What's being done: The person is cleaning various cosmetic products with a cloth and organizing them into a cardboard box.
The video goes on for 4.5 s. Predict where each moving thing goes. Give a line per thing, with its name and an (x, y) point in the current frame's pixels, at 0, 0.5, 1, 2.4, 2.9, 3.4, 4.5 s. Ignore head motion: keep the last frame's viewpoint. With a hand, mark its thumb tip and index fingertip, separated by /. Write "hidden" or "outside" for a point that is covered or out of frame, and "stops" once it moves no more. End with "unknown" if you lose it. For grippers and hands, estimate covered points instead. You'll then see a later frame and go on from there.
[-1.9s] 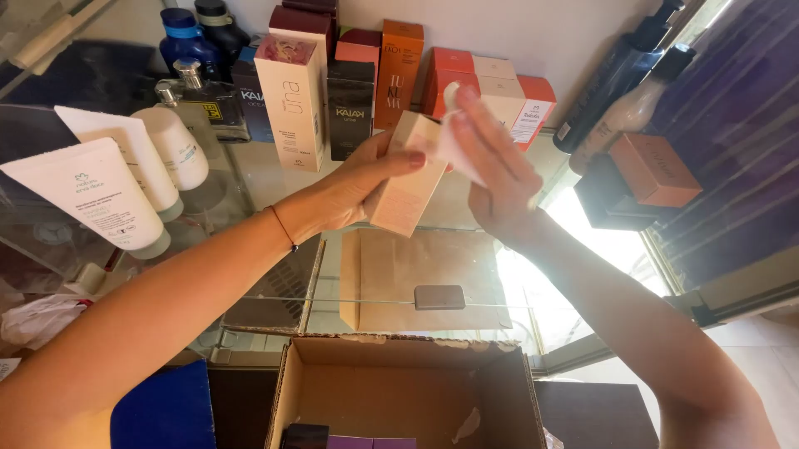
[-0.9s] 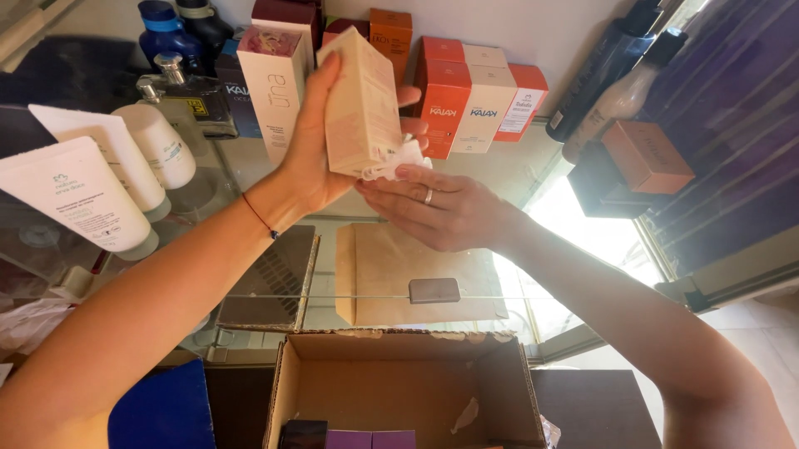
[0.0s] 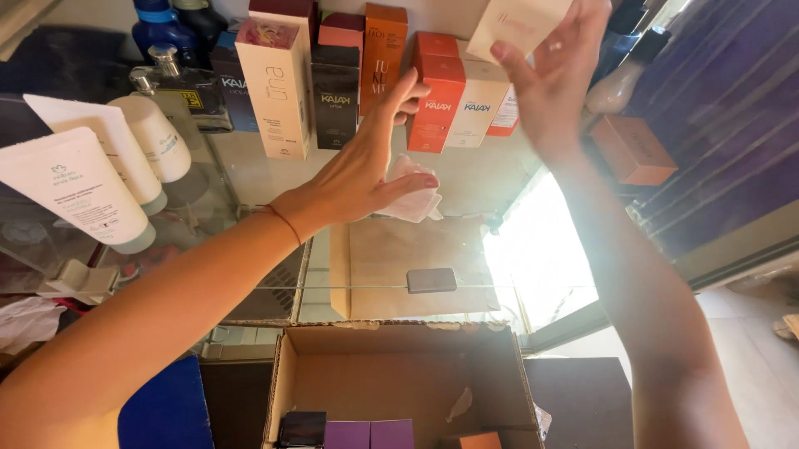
cream Humor perfume box: (519, 25) (488, 23) (490, 31) stops
orange-red multicolor perfume box: hidden hidden hidden outside (367, 398) (384, 373) (403, 145)
left hand: (439, 181)/(414, 76) (428, 173)/(427, 108) (423, 168)/(426, 109) (437, 244)/(423, 210) (437, 243)/(420, 213) (416, 223)/(422, 210) (390, 166)/(410, 103)
right hand: (493, 38)/outside (480, 38)/(517, 19) (544, 3)/outside outside (389, 405)/(361, 378) (417, 371)/(405, 332) (417, 138)/(415, 105)

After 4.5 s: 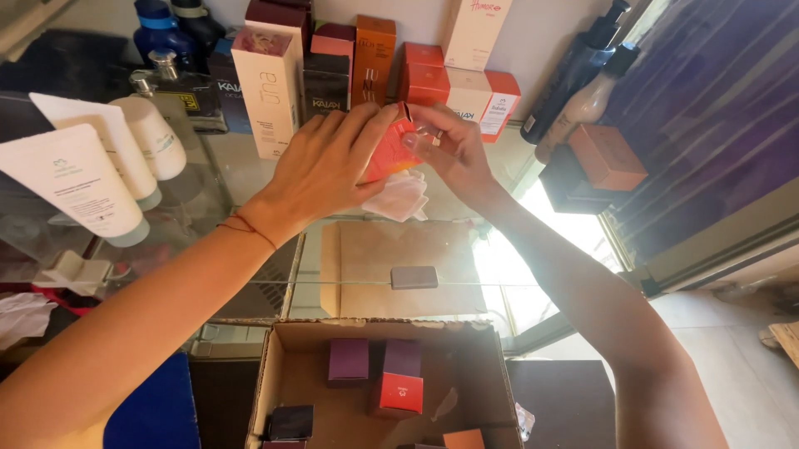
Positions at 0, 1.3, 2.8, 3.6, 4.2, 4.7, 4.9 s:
orange-red multicolor perfume box: (390, 147) (363, 156) (365, 150) (321, 92) (363, 131) (355, 161) (338, 171)
perfume bottle with orange cap: hidden hidden hidden hidden (460, 101) (447, 144) (414, 160)
left hand: (378, 167)/(395, 107) (380, 168)/(392, 112) (377, 175)/(390, 114) (376, 115)/(398, 108) (384, 143)/(385, 91) (384, 161)/(373, 115) (412, 201)/(407, 106)
right hand: (403, 141)/(402, 110) (385, 163)/(378, 148) (416, 130)/(399, 122) (403, 147)/(407, 121) (489, 90)/(478, 63) (473, 102)/(463, 83) (429, 128)/(428, 102)

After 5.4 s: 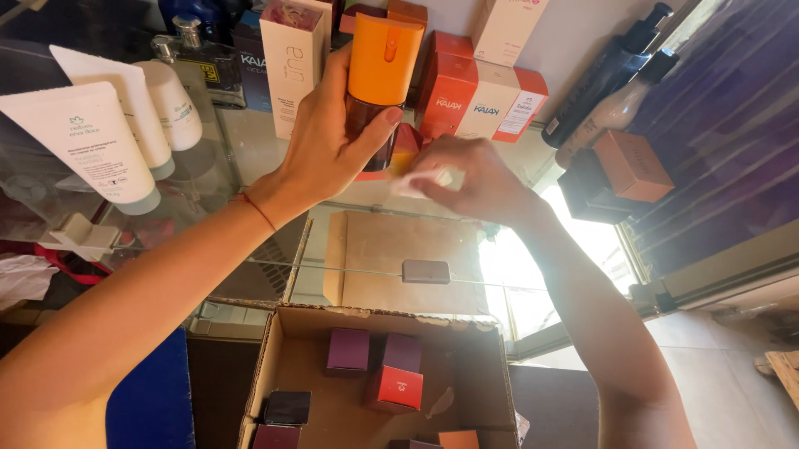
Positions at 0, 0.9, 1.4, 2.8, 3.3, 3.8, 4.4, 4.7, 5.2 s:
white cleaning cloth: (422, 183) (488, 108) (483, 131) (486, 114) (461, 107) (391, 147) (446, 102) (462, 95) (463, 93)
perfume bottle with orange cap: (378, 90) (423, 82) (429, 139) (421, 122) (405, 100) (407, 85) (419, 113) stops
left hand: (397, 112)/(376, 58) (427, 69)/(437, 47) (465, 153)/(476, 121) (457, 131)/(460, 120) (427, 65)/(426, 118) (401, 45)/(429, 68) (419, 62)/(442, 108) (418, 64)/(440, 94) (418, 61)/(446, 91)
right hand: (411, 182)/(403, 184) (508, 103)/(501, 93) (483, 98)/(478, 92) (479, 94)/(482, 89) (471, 99)/(453, 79) (386, 164)/(378, 157) (471, 123)/(434, 95) (497, 117)/(457, 81) (484, 110)/(460, 79)

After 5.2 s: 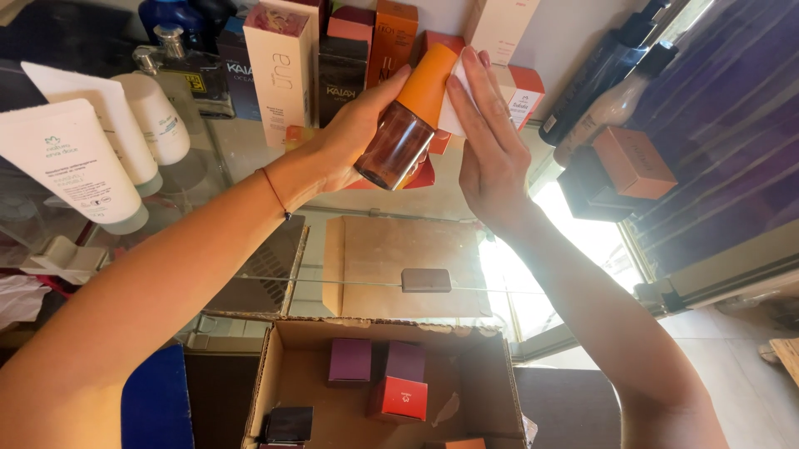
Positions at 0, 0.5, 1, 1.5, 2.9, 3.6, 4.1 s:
white cleaning cloth: (454, 102) (355, 162) (446, 101) hidden (413, 142) (448, 155) (493, 84)
perfume bottle with orange cap: (408, 117) (406, 94) (411, 133) (408, 94) (420, 121) (408, 100) (430, 98)
left hand: (407, 65)/(438, 94) (390, 45)/(435, 87) (431, 76)/(438, 149) (406, 55)/(421, 100) (373, 56)/(427, 66) (413, 76)/(424, 110) (448, 118)/(444, 67)
right hand: (479, 113)/(452, 82) (372, 199)/(349, 184) (486, 110)/(443, 81) (380, 187)/(359, 175) (439, 130)/(397, 112) (387, 181)/(376, 170) (499, 132)/(472, 109)

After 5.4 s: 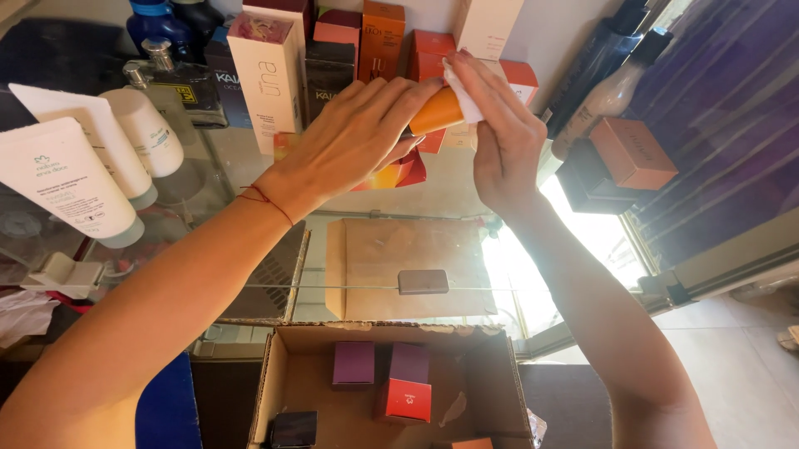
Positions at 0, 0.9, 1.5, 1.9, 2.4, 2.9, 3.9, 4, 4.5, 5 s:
white cleaning cloth: (462, 95) (472, 95) (451, 163) (453, 174) stops
orange-red multicolor perfume box: (356, 165) (356, 165) (356, 165) (356, 165) (368, 154) (388, 142) (402, 117) (405, 116) (401, 118) (388, 115)
perfume bottle with orange cap: (418, 120) (416, 108) (400, 79) (436, 117) (481, 94) (481, 90) hidden hidden hidden hidden
left hand: (415, 134)/(432, 83) (428, 134)/(425, 69) (410, 108)/(400, 39) (437, 145)/(448, 82) (407, 186)/(398, 120) (413, 168)/(407, 107) (436, 142)/(418, 58) (437, 140)/(416, 58) (428, 142)/(412, 69) (431, 127)/(398, 64)
right hand: (494, 102)/(456, 66) (482, 94)/(468, 58) (440, 149)/(441, 146) (433, 138)/(444, 97) (488, 86)/(531, 59) (496, 76)/(536, 76) (460, 92)/(452, 87) (438, 104)/(454, 78) (416, 129)/(411, 96) (425, 150)/(439, 114)

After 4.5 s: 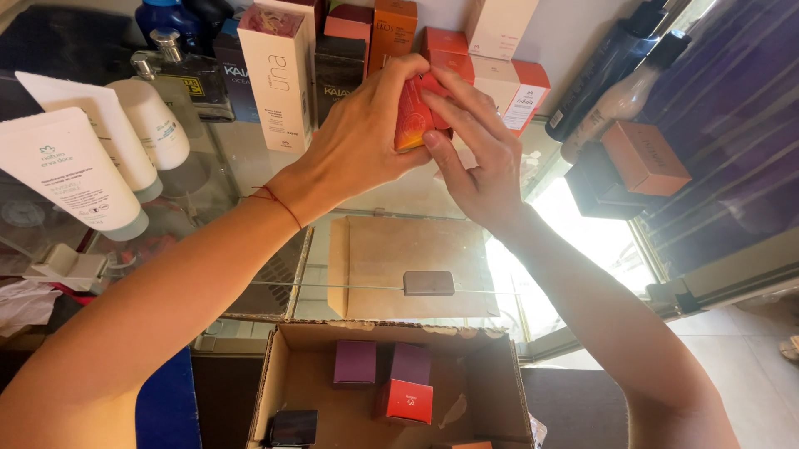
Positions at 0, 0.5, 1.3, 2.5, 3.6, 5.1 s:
white cleaning cloth: (452, 165) (452, 165) (425, 67) (400, 145) (473, 83) (414, 187)
orange-red multicolor perfume box: (413, 117) (400, 114) (398, 138) (385, 85) (409, 143) (378, 96)
left hand: (439, 142)/(427, 67) (443, 127)/(412, 62) (400, 89)/(405, 69) (360, 38)/(365, 27) (417, 84)/(444, 101) (350, 29)/(380, 42)
right hand: (429, 129)/(425, 95) (436, 150)/(451, 113) (450, 88)/(419, 45) (395, 191)/(364, 177) (488, 69)/(488, 71) (431, 148)/(401, 141)

